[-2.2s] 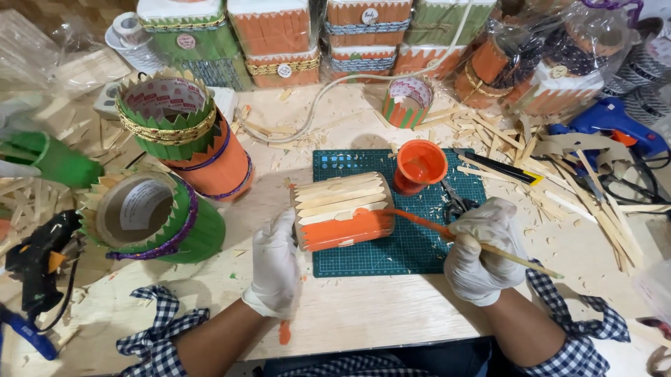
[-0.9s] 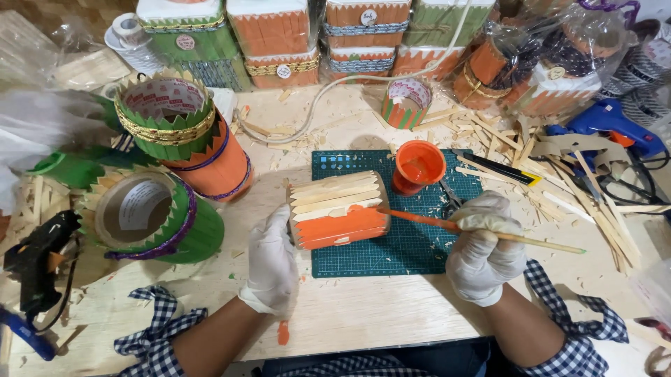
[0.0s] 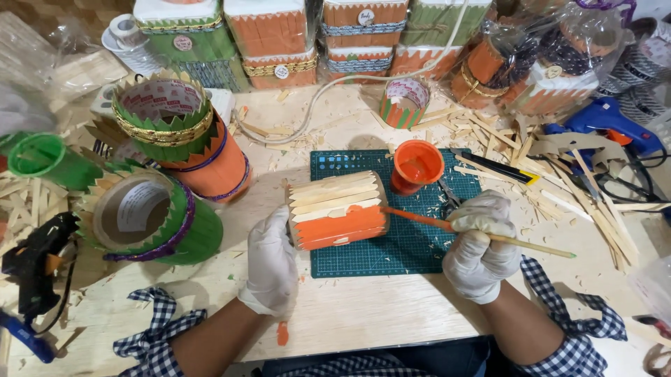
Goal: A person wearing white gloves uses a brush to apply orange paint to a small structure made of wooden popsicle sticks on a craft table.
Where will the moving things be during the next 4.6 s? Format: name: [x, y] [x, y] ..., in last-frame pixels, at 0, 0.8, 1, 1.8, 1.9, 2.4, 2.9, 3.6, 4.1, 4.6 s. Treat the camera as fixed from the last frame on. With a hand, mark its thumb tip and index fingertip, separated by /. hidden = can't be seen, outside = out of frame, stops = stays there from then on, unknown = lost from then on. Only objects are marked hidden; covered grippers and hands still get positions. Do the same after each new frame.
long paintbrush with orange paint: [475, 231] [485, 238] [476, 233] [479, 244] [475, 239] [481, 229] [500, 220] [458, 149] [501, 140] [496, 158]
left hand: [286, 207]/[291, 203] [285, 208]/[293, 203] [285, 206]/[292, 203] [284, 208]/[293, 204] [285, 207]/[293, 205] [287, 207]/[295, 203] [294, 205]/[302, 210] [289, 215]/[301, 213] [288, 210]/[314, 203] [286, 207]/[308, 197]
right hand: [477, 232]/[452, 226] [494, 240]/[467, 230] [481, 235]/[456, 227] [485, 251]/[453, 237] [476, 244]/[449, 233] [487, 231]/[463, 223] [514, 221]/[484, 210] [454, 141]/[455, 155] [517, 126]/[498, 146] [525, 143]/[504, 144]

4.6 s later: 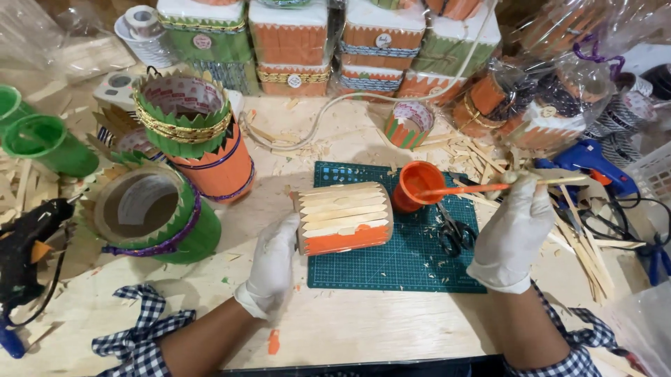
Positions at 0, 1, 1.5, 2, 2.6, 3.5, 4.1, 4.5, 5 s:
long paintbrush with orange paint: [500, 186] [448, 215] [442, 215] [444, 215] [452, 214] [472, 223] [482, 235] [481, 233] [454, 223]
right hand: [529, 176]/[509, 175] [470, 202]/[450, 211] [459, 203]/[443, 213] [456, 203]/[440, 211] [470, 201]/[452, 210] [481, 212]/[457, 218] [494, 231]/[467, 229] [494, 227]/[470, 230] [471, 211]/[449, 219]

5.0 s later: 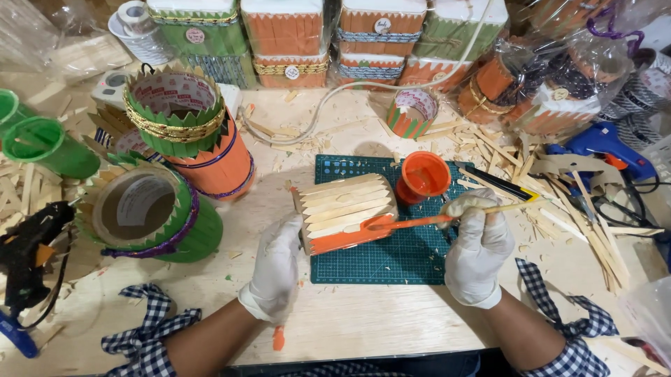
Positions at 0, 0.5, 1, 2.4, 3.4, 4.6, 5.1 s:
long paintbrush with orange paint: [457, 216] [448, 216] [441, 216] [438, 214] [468, 216] [479, 216] [485, 216]
left hand: [303, 210]/[317, 206] [308, 210]/[321, 232] [306, 216]/[316, 226] [309, 215]/[320, 225] [306, 215]/[315, 224] [296, 217]/[322, 204] [296, 216]/[321, 205]
right hand: [475, 203]/[452, 212] [464, 207]/[446, 215] [454, 206]/[438, 213] [450, 203]/[432, 212] [474, 208]/[454, 215] [491, 209]/[474, 208] [499, 210]/[483, 204]

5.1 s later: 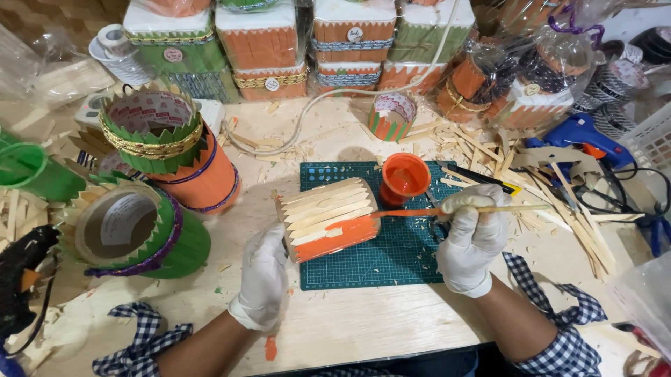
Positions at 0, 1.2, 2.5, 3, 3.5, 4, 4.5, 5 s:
popsicle-stick cylinder partly painted orange: [329, 219] [329, 219] [329, 219] [328, 220] [339, 226] [340, 228] [336, 225] [333, 224]
long paintbrush with orange paint: [458, 212] [461, 217] [468, 216] [432, 217] [427, 225] stops
left hand: [278, 224]/[303, 211] [278, 224]/[304, 211] [279, 224]/[304, 209] [278, 226]/[307, 217] [295, 239]/[308, 259] [299, 242]/[316, 257] [292, 236]/[317, 223] [290, 233]/[316, 225]
right hand: [469, 204]/[455, 200] [473, 217]/[450, 212] [478, 211]/[459, 210] [444, 209]/[428, 211] [450, 211]/[431, 213] [448, 212]/[432, 214] [443, 212]/[423, 215] [435, 216]/[421, 216]

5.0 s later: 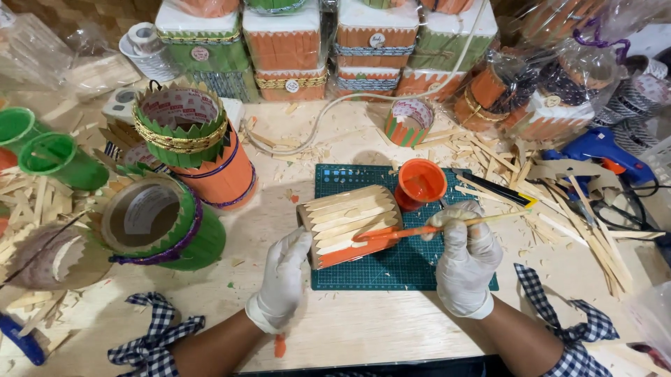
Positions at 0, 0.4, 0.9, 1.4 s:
long paintbrush with orange paint: [441, 227] [448, 226] [479, 221] [525, 180]
left hand: [307, 232]/[333, 225] [306, 235]/[321, 252] [306, 233]/[330, 239] [302, 223]/[323, 204]
right hand: [453, 222]/[438, 221] [455, 222]/[444, 219] [490, 214]/[479, 212] [543, 177]/[531, 169]

